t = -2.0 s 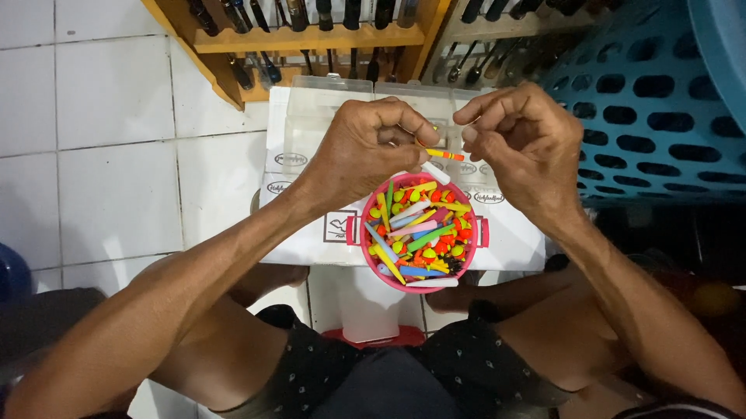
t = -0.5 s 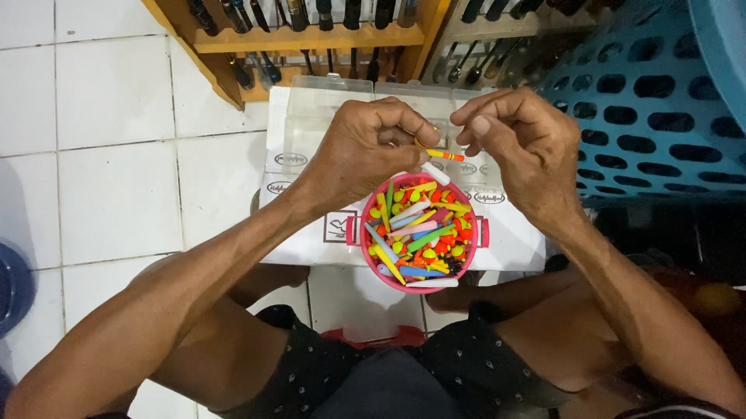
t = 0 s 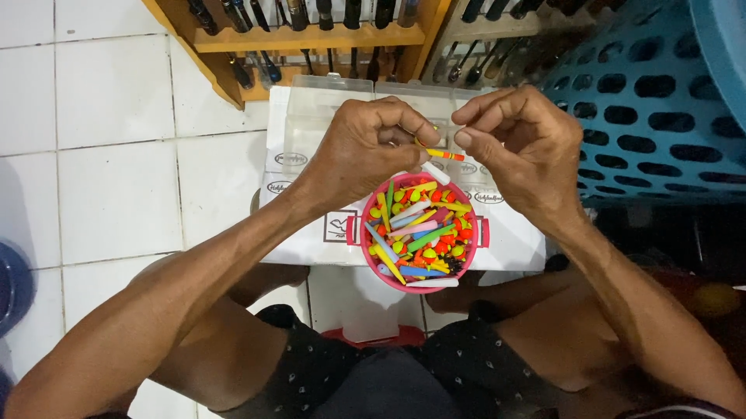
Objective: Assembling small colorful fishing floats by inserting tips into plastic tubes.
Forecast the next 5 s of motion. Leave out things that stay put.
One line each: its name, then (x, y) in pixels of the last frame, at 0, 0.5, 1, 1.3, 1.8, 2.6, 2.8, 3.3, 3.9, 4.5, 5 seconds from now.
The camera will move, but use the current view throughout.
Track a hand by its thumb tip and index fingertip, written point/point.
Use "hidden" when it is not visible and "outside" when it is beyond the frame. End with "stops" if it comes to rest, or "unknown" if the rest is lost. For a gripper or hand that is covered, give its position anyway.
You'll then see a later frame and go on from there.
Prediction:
right hand: (455, 134)/(478, 130) (476, 122)/(475, 141) (488, 119)/(468, 119) (491, 119)/(473, 127) (469, 128)/(476, 129) (475, 123)/(477, 142) (478, 124)/(473, 138) (488, 125)/(466, 129) (460, 135)/(468, 133) (458, 140)/(474, 140) (473, 128)/(466, 140)

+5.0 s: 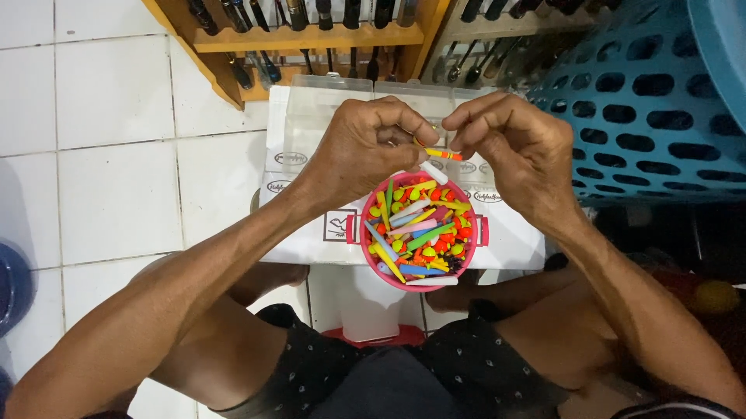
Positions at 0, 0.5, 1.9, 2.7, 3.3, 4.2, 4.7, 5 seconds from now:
right hand: (472, 126)/(465, 138) (478, 122)/(459, 122) (460, 136)/(476, 138) (476, 123)/(460, 125) (486, 122)/(466, 127) (454, 140)/(474, 133) (471, 128)/(477, 135) (478, 120)/(473, 135)

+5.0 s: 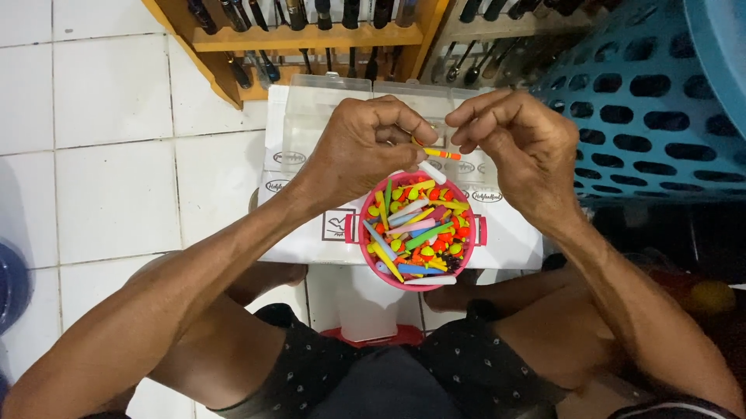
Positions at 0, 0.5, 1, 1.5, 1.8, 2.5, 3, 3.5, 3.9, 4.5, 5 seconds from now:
yellow and orange fishing float: (439, 152) (439, 153) (440, 153) (439, 151) (438, 143) (434, 138) (431, 142) (443, 124) (441, 116) (438, 119) (443, 122)
white plastic tube: (432, 172) (432, 171) (432, 171) (432, 169) (432, 163) (430, 158) (427, 161) (442, 144) (440, 137) stops
left hand: (423, 152)/(431, 143) (423, 152)/(431, 141) (422, 151)/(432, 140) (422, 151)/(429, 137) (423, 146)/(430, 130) (421, 141)/(424, 123) (415, 149)/(416, 128) (429, 132)/(429, 109) (426, 124)/(426, 104) (431, 125)/(427, 107) (434, 126)/(430, 107)
right hand: (476, 120)/(471, 134) (488, 116)/(470, 116) (490, 116)/(472, 122) (477, 120)/(474, 118) (474, 120)/(485, 116) (470, 120)/(467, 105) (475, 117)/(457, 104) (464, 136)/(456, 131) (471, 122)/(459, 124) (452, 122)/(447, 124) (457, 128)/(453, 128)

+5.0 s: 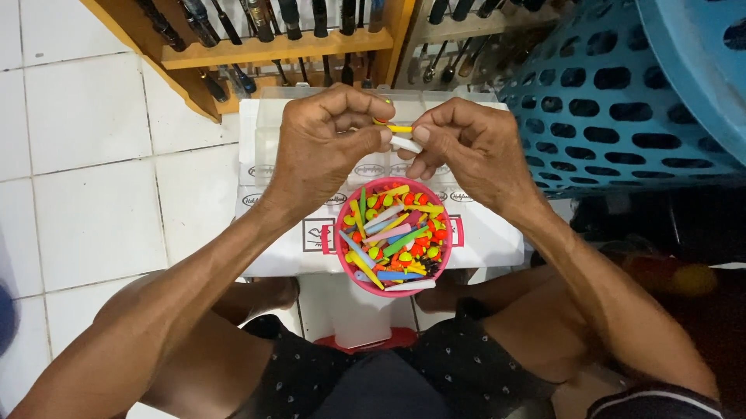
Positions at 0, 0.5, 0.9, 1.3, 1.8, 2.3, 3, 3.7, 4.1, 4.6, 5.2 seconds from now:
yellow and orange fishing float: (402, 129) (401, 132) (400, 132) (402, 134) (408, 137) (411, 138) (409, 140) (403, 141) (392, 111) (388, 97) (370, 134)
white plastic tube: (406, 144) (405, 147) (402, 148) (402, 148) (402, 154) (402, 158) (402, 160) (401, 160) (398, 133) (395, 120) (384, 149)
left hand: (394, 134)/(388, 115) (393, 139)/(388, 120) (390, 137)/(387, 119) (389, 139)/(387, 120) (390, 145)/(390, 125) (390, 148)/(392, 130) (389, 147)/(393, 132) (389, 150)/(392, 130) (382, 127)/(374, 104) (376, 120)/(365, 95) (359, 154)/(346, 140)
right hand: (417, 135)/(414, 134) (415, 140)/(414, 137) (413, 141)/(413, 138) (415, 143)/(414, 137) (415, 144)/(418, 137) (419, 146)/(422, 135) (416, 149)/(418, 138) (409, 153)/(412, 141) (409, 166)/(409, 120) (430, 117)/(420, 98) (465, 70)/(445, 67)

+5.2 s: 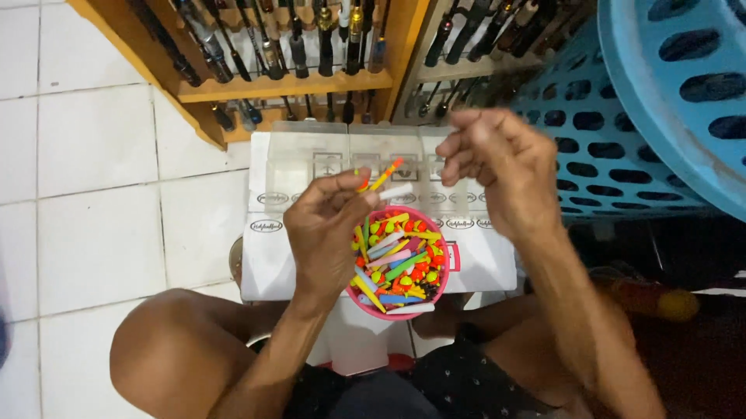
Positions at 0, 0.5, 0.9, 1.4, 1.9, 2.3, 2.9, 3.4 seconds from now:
yellow and orange fishing float: (384, 177) (400, 202) (413, 216) stops
white plastic tube: (395, 191) (410, 216) (420, 230) stops
left hand: (373, 195)/(361, 181) (392, 220)/(379, 207) (403, 230)/(394, 217) stops
right hand: (469, 130)/(452, 124) (434, 214)/(436, 188) (445, 216)/(441, 194) (445, 213)/(442, 202) (443, 215)/(442, 204) (441, 218)/(440, 205) (435, 222)/(436, 209) (429, 224)/(434, 205)

